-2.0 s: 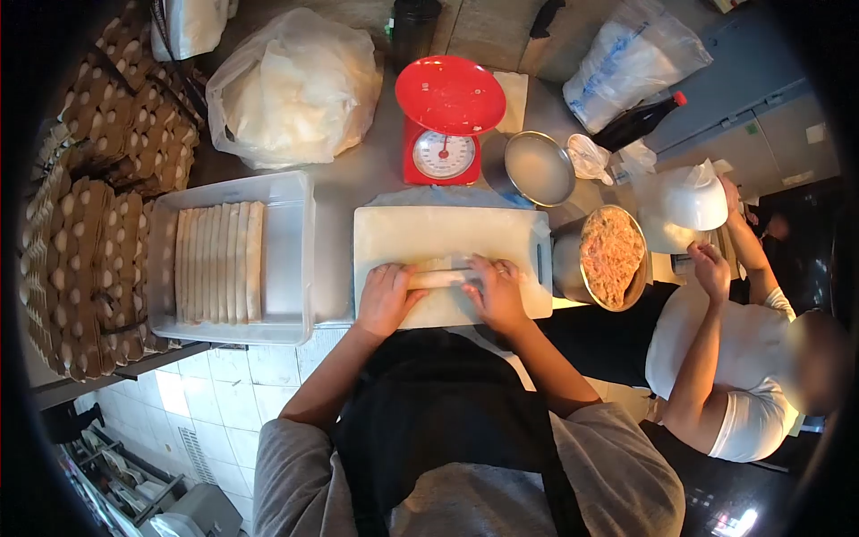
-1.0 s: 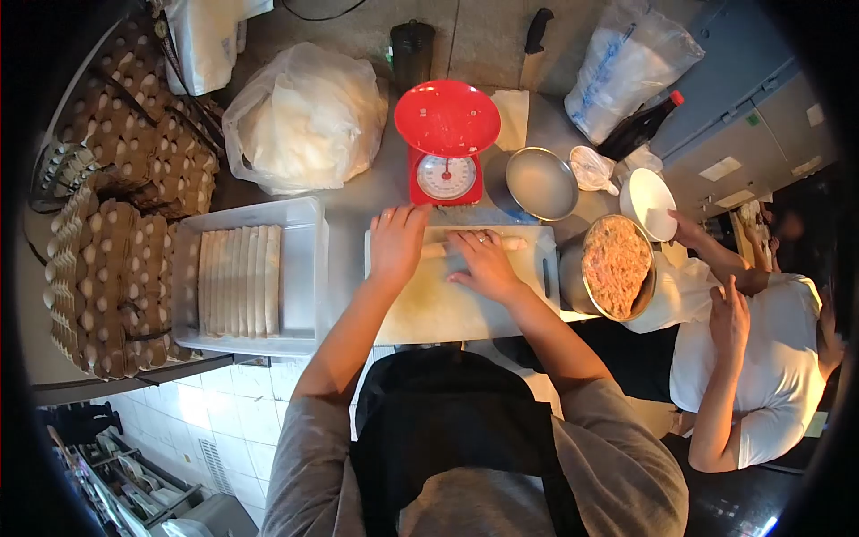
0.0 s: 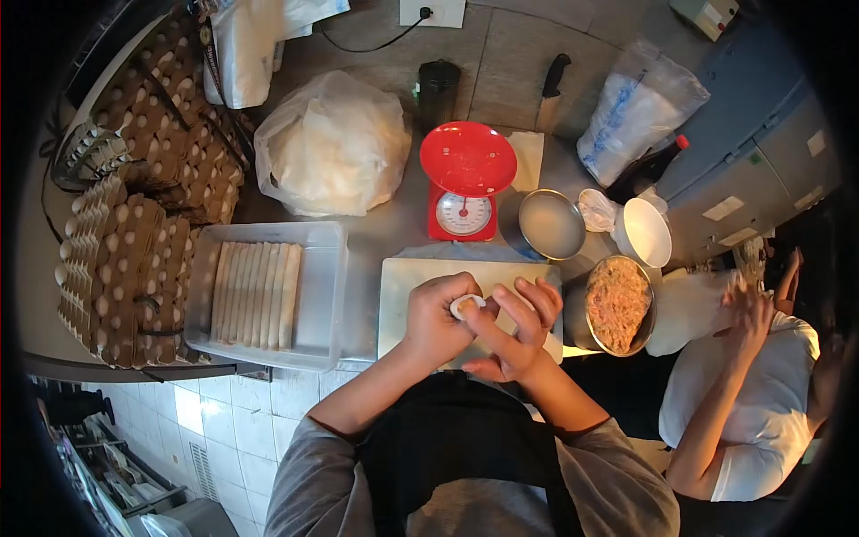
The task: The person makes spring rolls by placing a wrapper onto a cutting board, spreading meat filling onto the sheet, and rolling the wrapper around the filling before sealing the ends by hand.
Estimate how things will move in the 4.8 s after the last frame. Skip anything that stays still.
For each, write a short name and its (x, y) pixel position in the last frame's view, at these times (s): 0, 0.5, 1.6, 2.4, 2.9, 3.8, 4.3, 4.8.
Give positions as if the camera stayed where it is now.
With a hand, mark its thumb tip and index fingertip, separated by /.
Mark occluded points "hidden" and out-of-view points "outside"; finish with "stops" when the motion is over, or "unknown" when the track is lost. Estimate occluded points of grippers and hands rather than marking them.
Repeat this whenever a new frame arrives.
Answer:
spring roll: (464, 309) (458, 306) (472, 303) (476, 287) (465, 292) (471, 306) (481, 315) (482, 318)
left hand: (495, 303)/(472, 307) (492, 315)/(471, 314) (505, 306)/(486, 301) (486, 295)/(480, 294) (485, 258)/(469, 256) (497, 316)/(482, 313) (504, 330)/(491, 325) (503, 339)/(485, 329)
right hand: (462, 366)/(468, 316) (513, 341)/(485, 304) (476, 376)/(475, 314) (466, 340)/(485, 321) (459, 318)/(462, 278) (473, 356)/(480, 313) (523, 339)/(508, 310) (522, 341)/(497, 321)

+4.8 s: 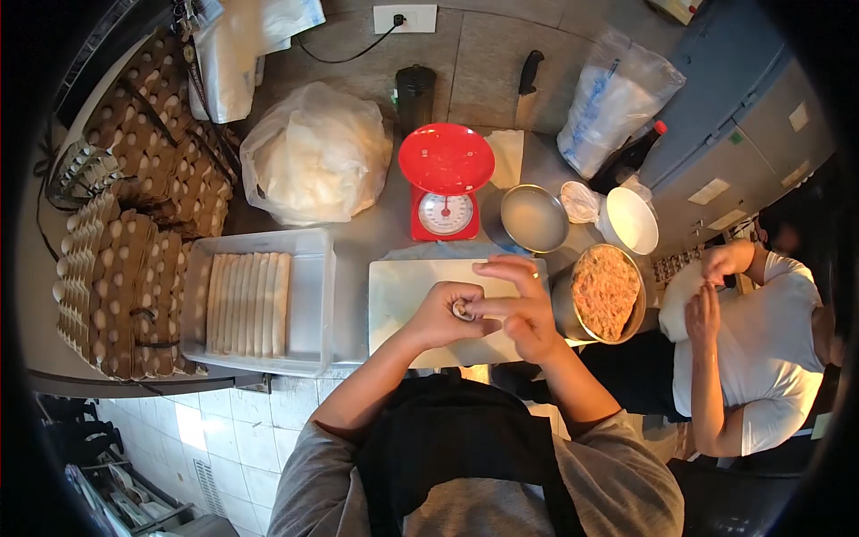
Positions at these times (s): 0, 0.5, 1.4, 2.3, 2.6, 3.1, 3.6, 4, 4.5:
spring roll: (463, 310) (463, 311) (471, 298) (481, 304) (452, 283) (437, 309) (441, 316) (286, 286) (298, 314)
left hand: (487, 331)/(469, 321) (489, 328)/(471, 323) (493, 305)/(480, 302) (507, 303)/(488, 301) (474, 264)/(469, 276) (406, 308)/(405, 297) (371, 309)/(349, 274) (218, 298)/(211, 278) (293, 276)/(297, 274)
right hand: (501, 328)/(477, 311) (493, 321)/(474, 309) (491, 340)/(479, 306) (476, 330)/(484, 310) (482, 312)/(484, 264) (468, 328)/(461, 307) (448, 329)/(441, 316) (266, 280)/(270, 276) (294, 315)/(305, 296)

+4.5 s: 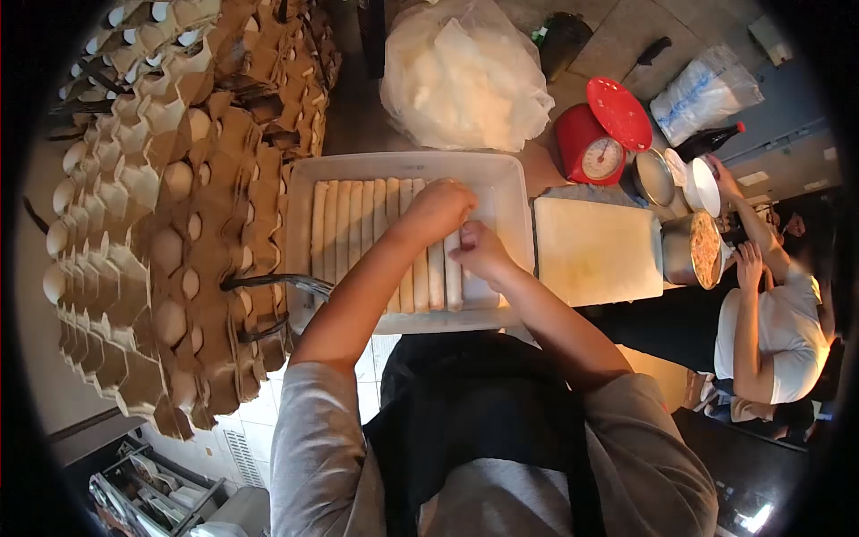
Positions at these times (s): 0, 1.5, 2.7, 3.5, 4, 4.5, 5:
spring roll: (452, 255) (443, 226) (440, 244) stops
round spring roll wrapper: hidden hidden (625, 182) (606, 253) (596, 252) stops
left hand: (464, 209)/(468, 206) (464, 295)/(481, 250) (549, 149)/(585, 155) (593, 279)/(573, 247) (561, 244)/(560, 226) (632, 247)/(635, 230) (693, 260)/(677, 232)
right hand: (450, 256)/(457, 232) (496, 244)/(492, 226) (681, 187)/(691, 160) (640, 228)/(635, 210) (640, 249)/(638, 231) (720, 250)/(725, 236) (703, 216)/(701, 212)

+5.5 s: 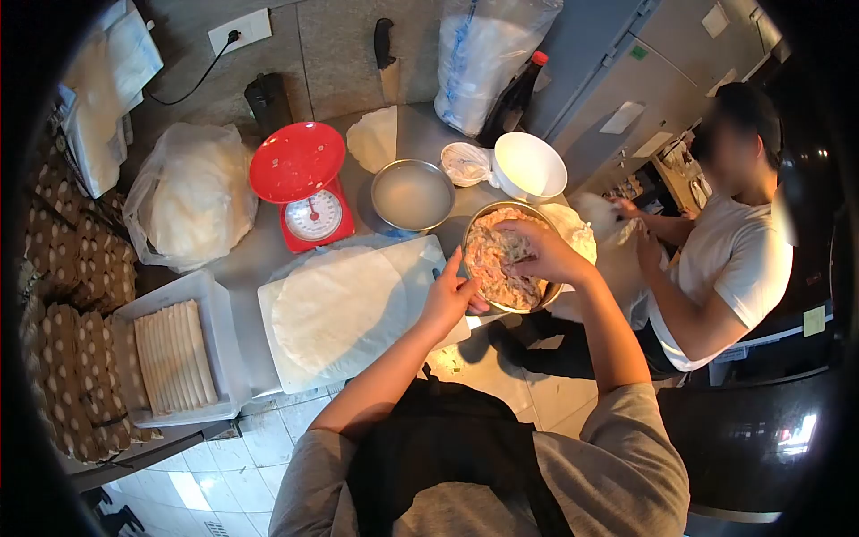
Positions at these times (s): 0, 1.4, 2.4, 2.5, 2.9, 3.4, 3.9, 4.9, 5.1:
portion of meat filling: (511, 251) (277, 160) (285, 195) (306, 262) (336, 318) (349, 306) (358, 304) (317, 319) (321, 317)
left hand: (478, 280)/(456, 250) (296, 380)/(278, 359) (305, 367)/(289, 343) (311, 359)/(288, 329) (345, 329)/(335, 285) (335, 336)/(329, 301) (354, 320)/(353, 295) (313, 336)/(308, 312) (312, 341)/(304, 312)
right hand: (512, 269)/(501, 234) (287, 157)/(278, 141) (291, 224)/(276, 197) (321, 286)/(296, 261) (350, 321)/(340, 310) (375, 312)/(367, 301) (375, 312)/(365, 290) (332, 320)/(327, 317) (349, 314)/(345, 309)

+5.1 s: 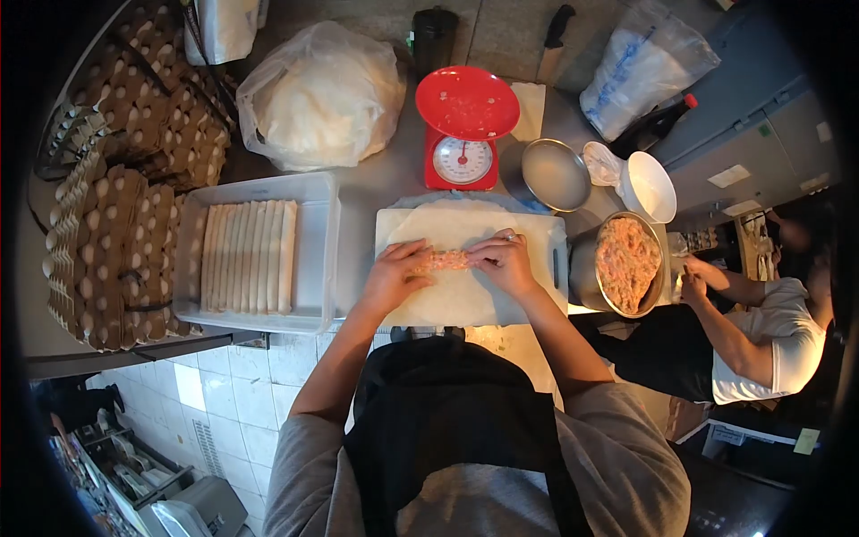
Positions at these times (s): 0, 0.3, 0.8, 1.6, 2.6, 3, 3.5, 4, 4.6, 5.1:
portion of meat filling: (446, 259) (465, 257) (468, 260) (460, 260) stops
left hand: (427, 279)/(431, 248) (470, 278)/(471, 244) (501, 270)/(505, 252) (423, 280)/(427, 254) (445, 275)/(445, 253) (486, 270)/(487, 249) (499, 265)/(501, 250) (411, 278)/(410, 258) (458, 266)/(458, 256) (484, 269)/(489, 252)
right hand: (473, 264)/(472, 258) (492, 261)/(495, 250) (508, 267)/(511, 247) (504, 267)/(503, 245) (469, 265)/(469, 259) (499, 263)/(501, 252) (516, 265)/(516, 249) (516, 265)/(516, 248) (470, 264)/(469, 257) (498, 268)/(499, 249)

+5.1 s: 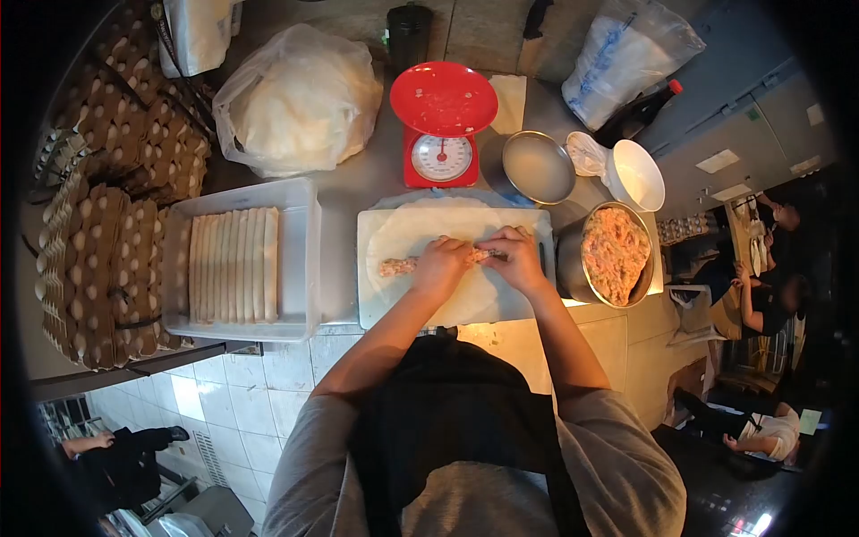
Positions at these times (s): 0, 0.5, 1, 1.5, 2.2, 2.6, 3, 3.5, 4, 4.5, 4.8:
round spring roll wrapper: (439, 259) (438, 261) (444, 247) (427, 237) (441, 243) (442, 243) (438, 247) (437, 252) (436, 250) (444, 255) (437, 260)
left hand: (468, 267)/(472, 249) (415, 301)/(420, 276) (421, 307)/(429, 289) (401, 242)/(401, 229) (437, 273)/(441, 250) (434, 278)/(439, 258) (413, 283)/(417, 264) (403, 288)/(403, 271) (395, 243)/(405, 230) (433, 239)/(444, 228) (432, 232)/(447, 221)
right hand: (483, 265)/(483, 246) (476, 331)/(468, 305) (459, 294)/(457, 280) (465, 241)/(461, 221) (457, 266)/(456, 260) (456, 271)/(451, 260) (432, 279)/(429, 271) (420, 283)/(413, 273) (409, 290)/(404, 272) (483, 276)/(478, 259) (457, 283)/(453, 262)

